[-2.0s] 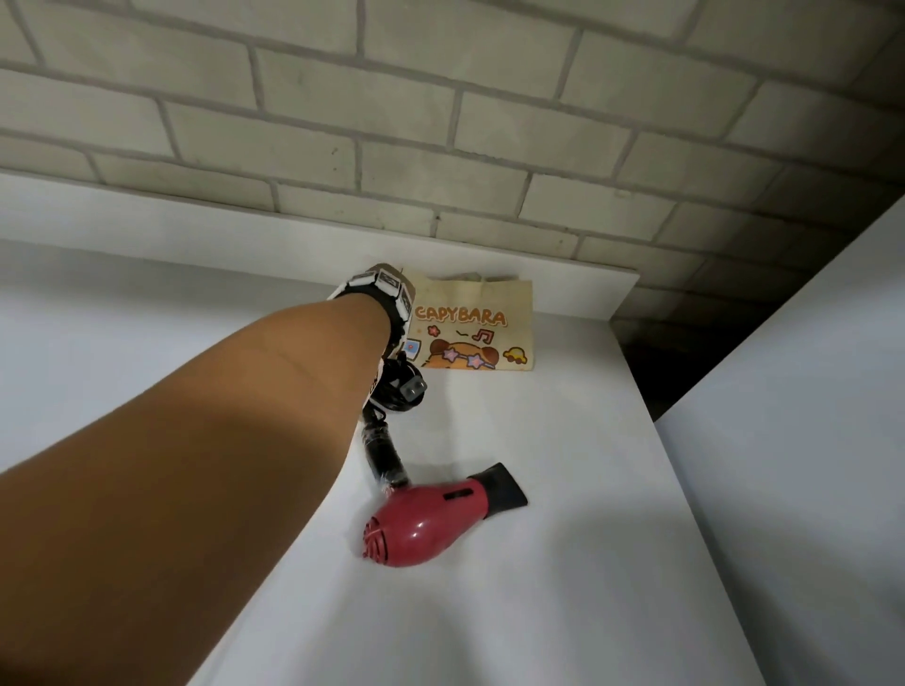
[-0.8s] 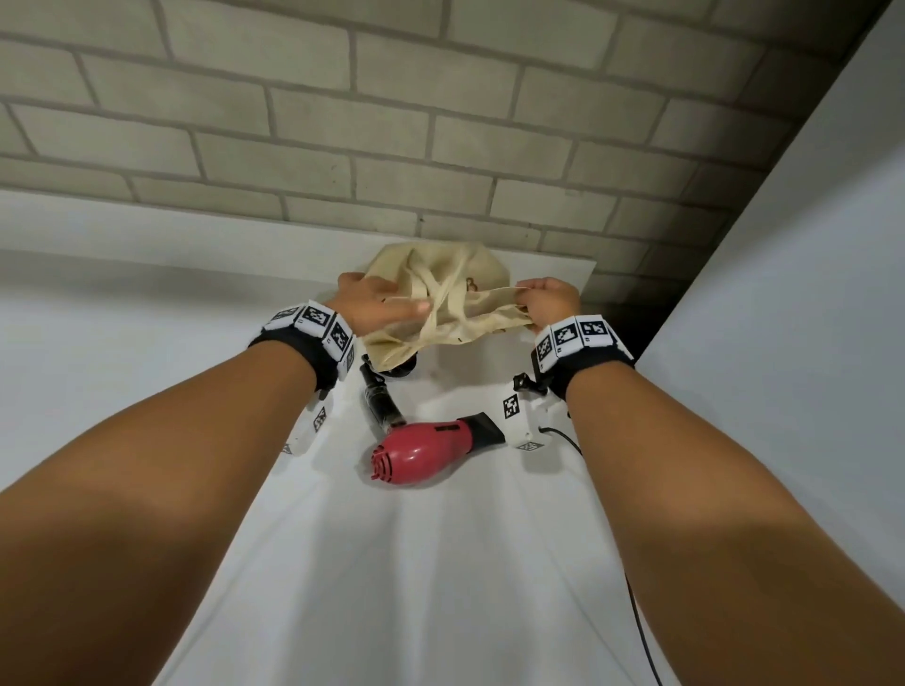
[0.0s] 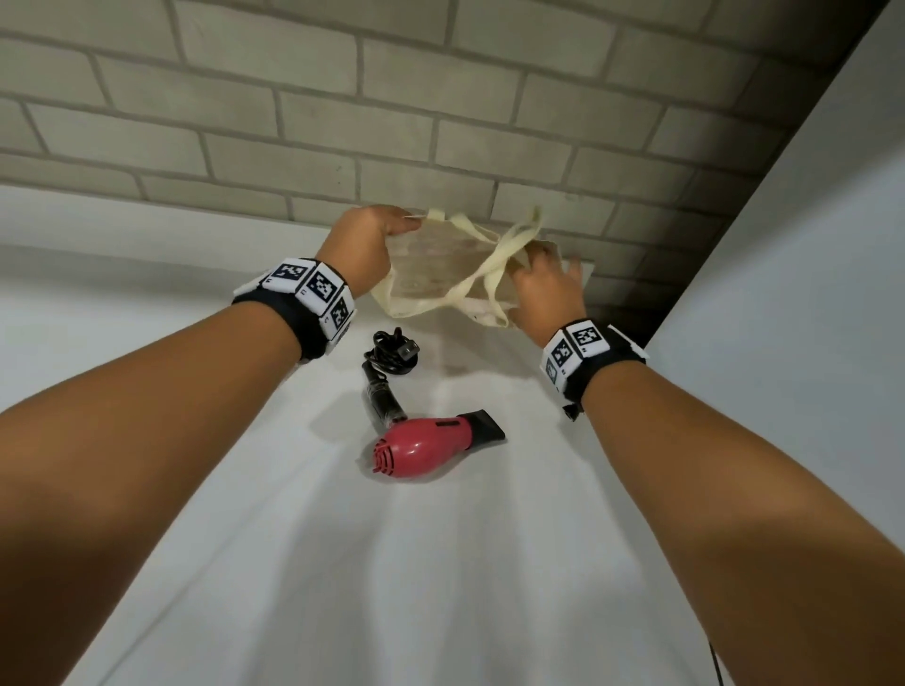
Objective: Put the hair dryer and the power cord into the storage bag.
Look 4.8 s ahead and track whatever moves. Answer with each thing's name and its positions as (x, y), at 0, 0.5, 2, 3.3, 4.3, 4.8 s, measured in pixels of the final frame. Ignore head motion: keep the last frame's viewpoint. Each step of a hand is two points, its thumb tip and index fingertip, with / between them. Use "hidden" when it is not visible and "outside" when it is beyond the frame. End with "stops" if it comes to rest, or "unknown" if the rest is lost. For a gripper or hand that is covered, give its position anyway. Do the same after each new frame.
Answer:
cream capybara tote bag: (452, 269) (443, 271) (453, 293) (456, 327) (444, 364) (444, 364)
red hair dryer: (420, 444) (420, 444) (356, 436) (443, 327) (441, 385) (434, 394)
black hair dryer nozzle: (484, 429) (484, 429) (387, 515) (300, 560) (300, 560) (309, 591)
coiled black power cord: (393, 352) (393, 352) (488, 400) (499, 407) (537, 458) (548, 479)
left hand: (367, 242)/(412, 214) (363, 264)/(395, 198) (381, 286)/(411, 228) (397, 327)/(422, 271) (399, 457)/(379, 412) (321, 615)/(320, 551)
right hand: (511, 313)/(509, 269) (508, 296)/(501, 295) (426, 398)/(452, 400) (478, 338)/(478, 364) (504, 386)/(511, 417) (513, 402)/(515, 439)

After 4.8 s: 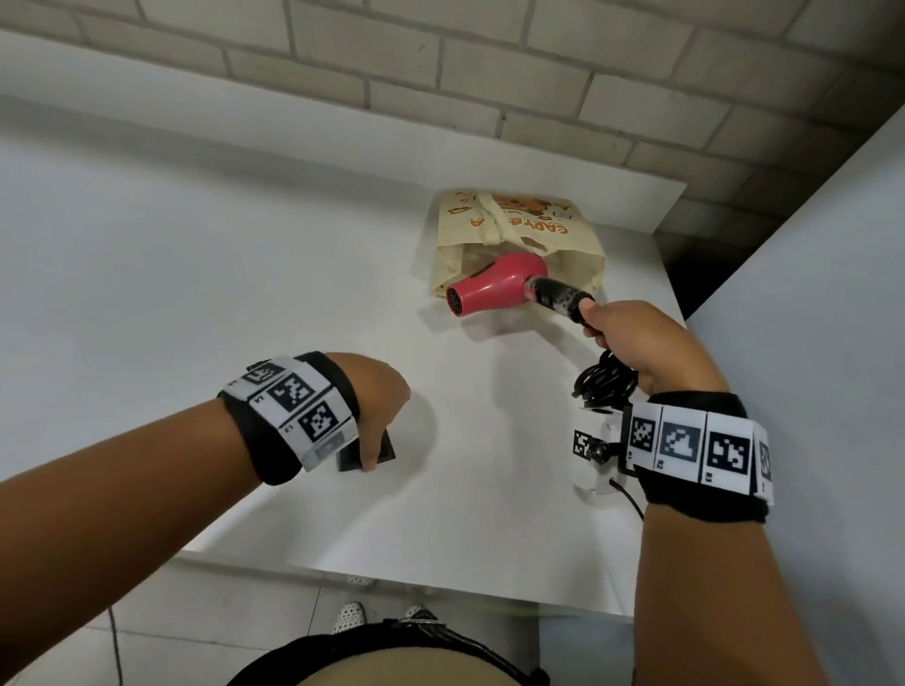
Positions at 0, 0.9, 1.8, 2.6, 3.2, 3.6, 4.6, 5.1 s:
cream capybara tote bag: (518, 243) (518, 243) (518, 243) (518, 243) (518, 243) (518, 243) (543, 232) (538, 238)
red hair dryer: (502, 283) (515, 245) (535, 211) (530, 199) (529, 195) (530, 194) (535, 268) (535, 235)
black hair dryer nozzle: (368, 451) (437, 285) (451, 237) (448, 243) (447, 236) (448, 234) (464, 295) hidden
coiled black power cord: (605, 382) (601, 382) (572, 378) (551, 374) (541, 378) (542, 384) (576, 414) (526, 321)
left hand: (382, 462)/(382, 415) (451, 247)/(460, 260) (454, 231)/(457, 223) (475, 206)/(473, 210) (434, 196)/(461, 209) (422, 186)/(471, 201) (455, 215)/(522, 187) (457, 237)/(533, 218)
right hand: (582, 299)/(579, 337) (614, 293)/(593, 318) (596, 297)/(575, 317) (551, 284)/(554, 251) (541, 289)/(541, 266) (549, 289)/(552, 256) (587, 319)/(568, 320) (562, 248)/(543, 262)

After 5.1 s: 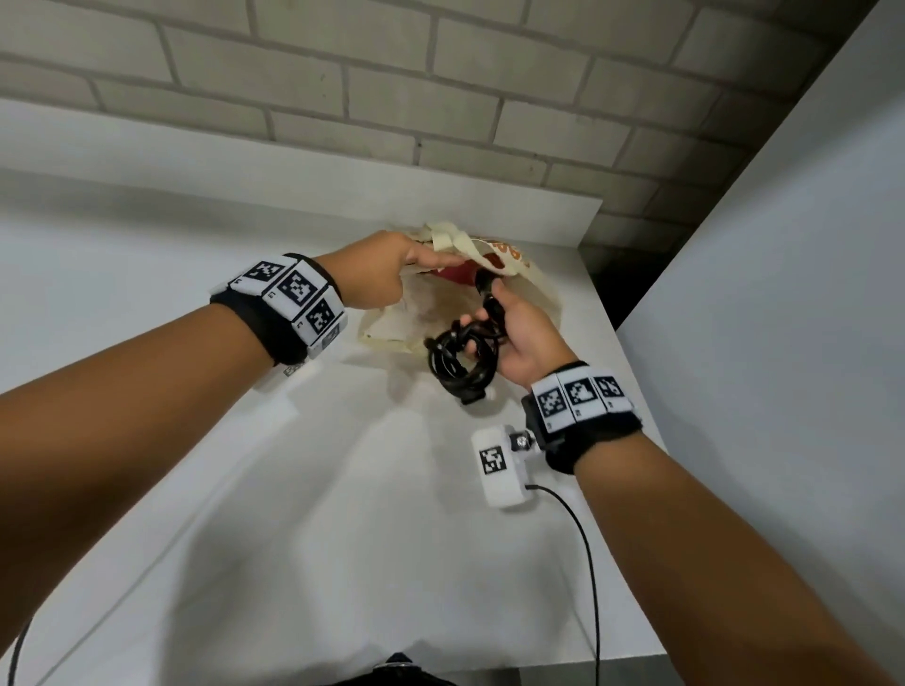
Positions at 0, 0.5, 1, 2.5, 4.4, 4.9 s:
cream capybara tote bag: (460, 290) (445, 290) (454, 294) (478, 288) (440, 197) (461, 263)
coiled black power cord: (462, 359) (439, 322) (458, 355) (433, 329) hidden hidden
left hand: (380, 281)/(458, 254) (359, 276)/(434, 253) (385, 289)/(440, 263) (425, 273)/(472, 250) unknown
right hand: (490, 281)/(473, 296) (443, 303)/(453, 299) (434, 286)/(463, 305) (407, 350)/(464, 297) (463, 32)/(490, 76) outside

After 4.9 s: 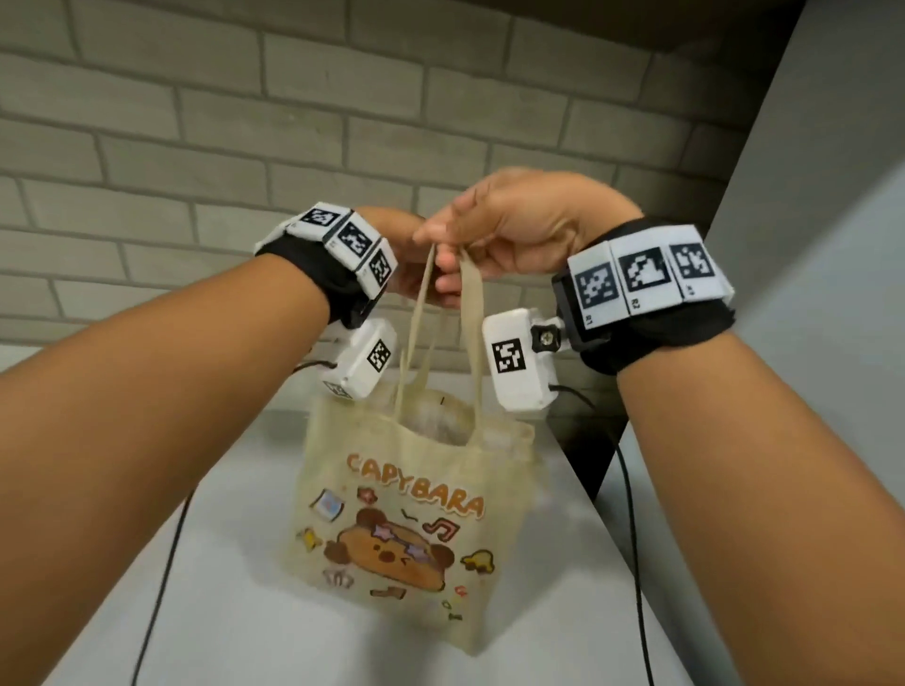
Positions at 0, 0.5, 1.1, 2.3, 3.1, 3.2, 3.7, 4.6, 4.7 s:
cream capybara tote bag: (407, 516) (435, 450) (430, 482) (464, 443) (442, 461) (447, 452) (456, 455) (434, 472) (434, 472)
left hand: (471, 289)/(465, 278) (465, 251)/(458, 260) (463, 310)/(436, 302) (392, 294)/(393, 307) (454, 341)/(440, 337) (446, 356)/(425, 357) (458, 338)/(436, 342) (449, 351)/(456, 374) (447, 347)/(457, 370)
right hand: (430, 239)/(418, 244) (486, 217)/(478, 225) (460, 305)/(449, 304) (570, 360)/(547, 370) (545, 305)/(528, 319) (545, 278)/(531, 289) (484, 278)/(497, 308) (485, 331)/(479, 332) (463, 369)/(463, 363)

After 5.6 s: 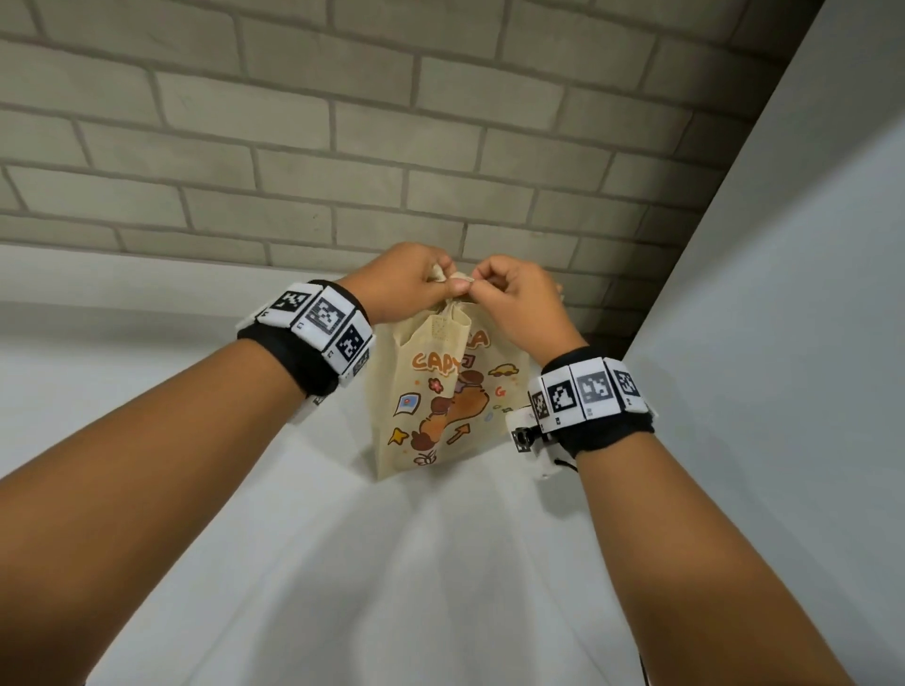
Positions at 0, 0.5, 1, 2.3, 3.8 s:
cream capybara tote bag: (441, 389) (446, 397) (428, 404) (453, 388) (432, 415)
left hand: (468, 284)/(453, 297) (467, 277)/(465, 289) (475, 274)/(464, 287) (420, 351)/(416, 334) (427, 315)/(369, 289)
right hand: (457, 275)/(464, 293) (474, 293)/(474, 284) (466, 302)/(467, 310) (473, 335)/(504, 297) (450, 359)/(450, 364)

